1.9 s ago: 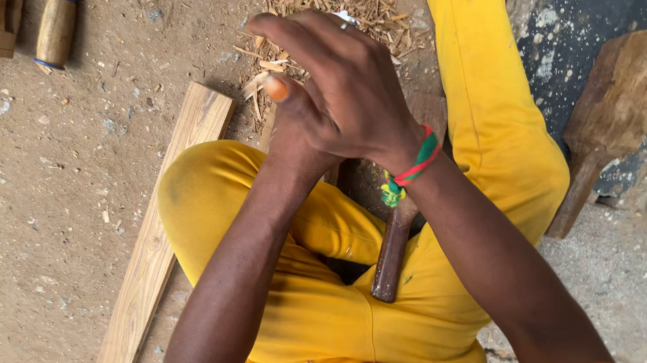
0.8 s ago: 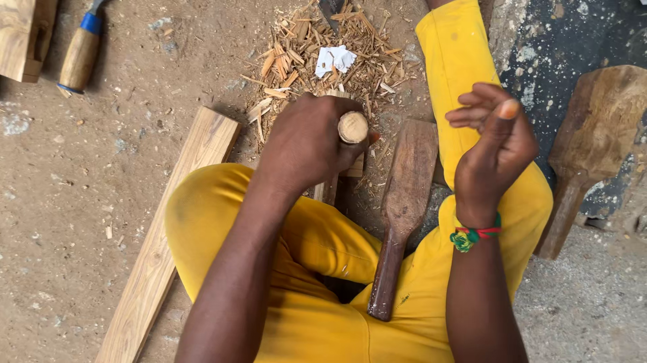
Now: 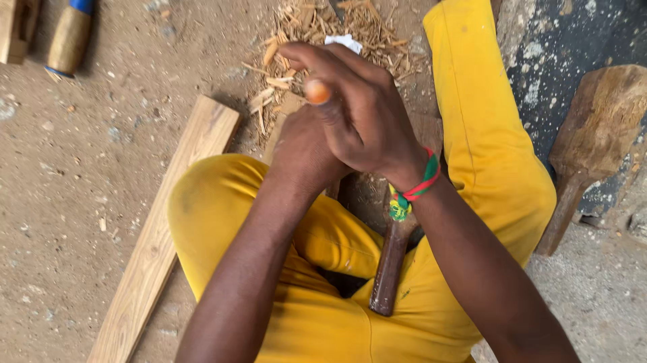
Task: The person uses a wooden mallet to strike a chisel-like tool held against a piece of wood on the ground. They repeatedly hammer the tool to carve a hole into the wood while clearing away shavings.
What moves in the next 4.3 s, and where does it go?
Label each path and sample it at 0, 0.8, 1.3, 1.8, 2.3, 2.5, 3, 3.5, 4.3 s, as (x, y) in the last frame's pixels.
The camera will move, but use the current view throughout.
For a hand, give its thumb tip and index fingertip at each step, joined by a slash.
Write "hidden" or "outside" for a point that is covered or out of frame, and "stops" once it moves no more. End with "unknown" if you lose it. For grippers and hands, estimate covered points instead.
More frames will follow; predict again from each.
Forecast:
chisel with round wooden handle: (369, 139) (366, 130) (354, 148) (357, 137) (276, 81) (337, 89) (301, 112) (305, 120) (294, 120)
left hand: (362, 141)/(353, 131) (365, 140)/(374, 126) (354, 161)/(372, 141) (357, 149)/(369, 135) (334, 69)/(310, 77) (370, 109)/(340, 89) (334, 82)/(334, 112) (333, 94)/(336, 112) (325, 93)/(327, 115)
right hand: (334, 107)/(305, 62) (465, 133)/(450, 126) (459, 131)/(442, 123) (445, 130)/(431, 124) (439, 133)/(429, 128) (413, 169)/(426, 146) (384, 218)/(431, 168) stops

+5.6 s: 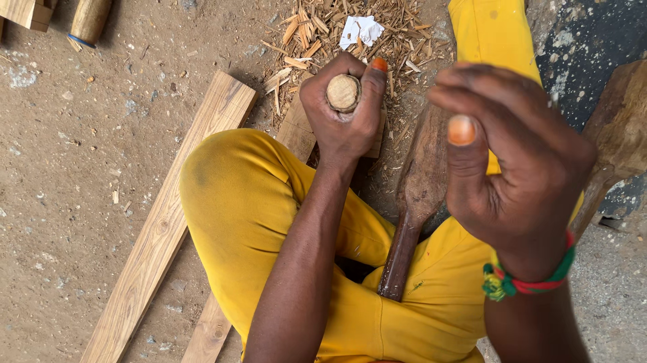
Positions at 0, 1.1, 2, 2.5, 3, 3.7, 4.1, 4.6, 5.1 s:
chisel with round wooden handle: (344, 94) hidden hidden hidden hidden (344, 84) (350, 83) hidden hidden
left hand: (377, 66)/(372, 88) (359, 82)/(386, 66) (339, 80)/(378, 64) (325, 88)/(370, 75) (348, 80)/(389, 56) (384, 68)/(371, 91) (391, 64)/(379, 94) (391, 86)/(387, 81) (378, 101)/(389, 92)
right hand: (450, 123)/(447, 105) (269, 54)/(307, 71) (315, 78)/(340, 92) (315, 84)/(355, 106) (310, 61)/(348, 91) (538, 44)/(466, 67) (465, 61)/(434, 81) (368, 34)/(351, 40) (307, 85)/(354, 114)

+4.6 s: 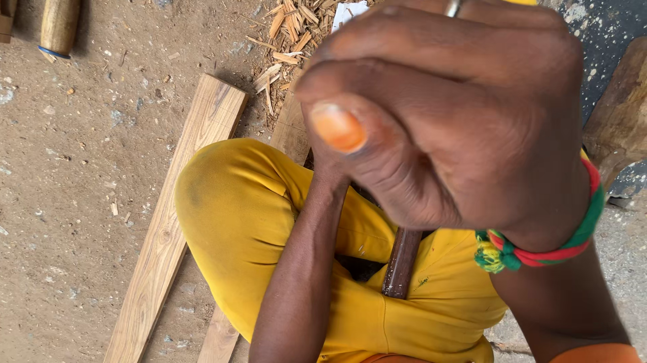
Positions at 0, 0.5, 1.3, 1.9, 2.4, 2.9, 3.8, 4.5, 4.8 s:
chisel with round wooden handle: hidden hidden hidden (343, 96) (364, 101) (366, 101) hidden (359, 104) (359, 97)
left hand: (385, 103)/(381, 96) (373, 118)/(384, 104) (343, 111)/(378, 95) (380, 76)/(362, 109) (403, 81)/(385, 110) (403, 83)/(391, 101) (394, 118)/(376, 79) (402, 82)/(375, 116) (405, 64)/(382, 108)
right hand: (352, 118)/(334, 100) (294, 112)/(348, 133) (304, 107)/(334, 128) (537, 84)/(457, 81) (487, 87)/(421, 69) (469, 88)/(407, 71) (294, 98)/(323, 109) (507, 78)/(460, 40) outside/(576, 55)

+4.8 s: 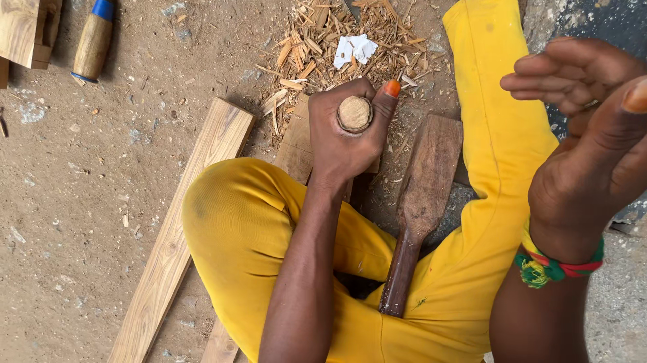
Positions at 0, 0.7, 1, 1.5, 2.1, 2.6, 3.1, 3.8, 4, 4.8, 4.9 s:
chisel with round wooden handle: (355, 114) (359, 116) hidden hidden hidden (366, 114) (371, 115) (349, 110) (342, 108) (324, 130) (324, 130)
left hand: (396, 85)/(376, 125) (385, 108)/(382, 103) (396, 127)/(387, 108) (403, 135)/(386, 98) (403, 136)/(395, 113) (411, 95)/(385, 127) (400, 103)/(381, 112) (383, 121)/(374, 106) (369, 82)/(366, 93) (350, 91)/(348, 126) (350, 91)/(351, 127)
right hand: (607, 124)/(546, 77) (377, 129)/(364, 84) (322, 118)/(318, 81) (278, 90)/(299, 83) (335, 96)/(323, 73) (555, 100)/(506, 67) (358, 89)/(367, 49) (327, 109)/(321, 79) (482, 89)/(461, 63) (503, 125)/(471, 102) (490, 117)/(463, 94)

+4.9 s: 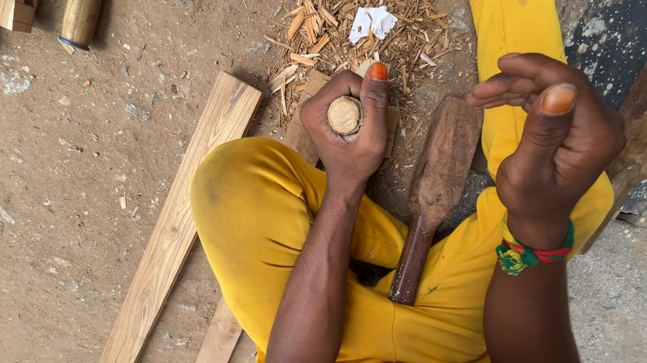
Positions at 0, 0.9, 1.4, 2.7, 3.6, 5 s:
chisel with round wooden handle: (345, 116) (346, 107) hidden (336, 112) hidden (329, 123)
left hand: (377, 73)/(374, 113) (381, 65)/(377, 105) (395, 94)/(385, 124) (370, 79)/(370, 96) (424, 127)/(397, 99) (359, 73)/(359, 107)
right hand: (554, 112)/(511, 82) (449, 97)/(429, 64) (277, 100)/(305, 86) (436, 109)/(390, 81) (318, 92)/(342, 107) (503, 84)/(469, 75)

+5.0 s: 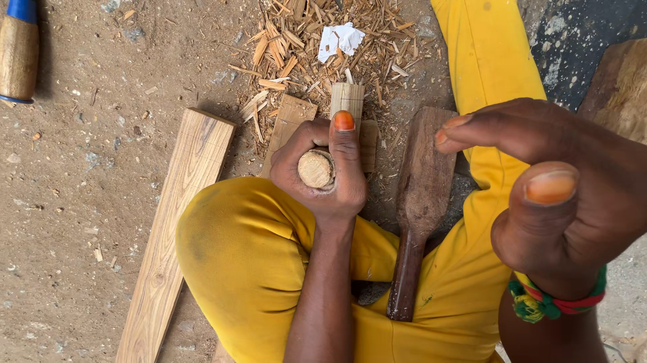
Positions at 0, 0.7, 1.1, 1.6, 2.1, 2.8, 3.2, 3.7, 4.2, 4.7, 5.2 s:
chisel with round wooden handle: (316, 169) hidden hidden hidden (432, 199) (416, 176) (399, 175) (390, 181) (382, 187) (373, 193) (335, 166)
left hand: (343, 116)/(346, 148) (404, 108)/(393, 120) (399, 108)/(391, 106) (360, 112)/(389, 96) (456, 159)/(447, 186) (434, 137)/(420, 166) (423, 152)/(410, 144) (367, 135)/(397, 125) (405, 120)/(407, 130) (417, 149)/(406, 181) (367, 123)/(358, 154)
right hand: (530, 179)/(468, 129) (236, 191)/(267, 132) (284, 155)/(352, 166) (250, 176)/(319, 174) (509, 151)/(470, 128) (541, 199)/(508, 151) (342, 235)/(337, 151) (278, 149)/(308, 153) (336, 174)/(352, 167) (577, 163)/(521, 159) (520, 182)/(465, 167)

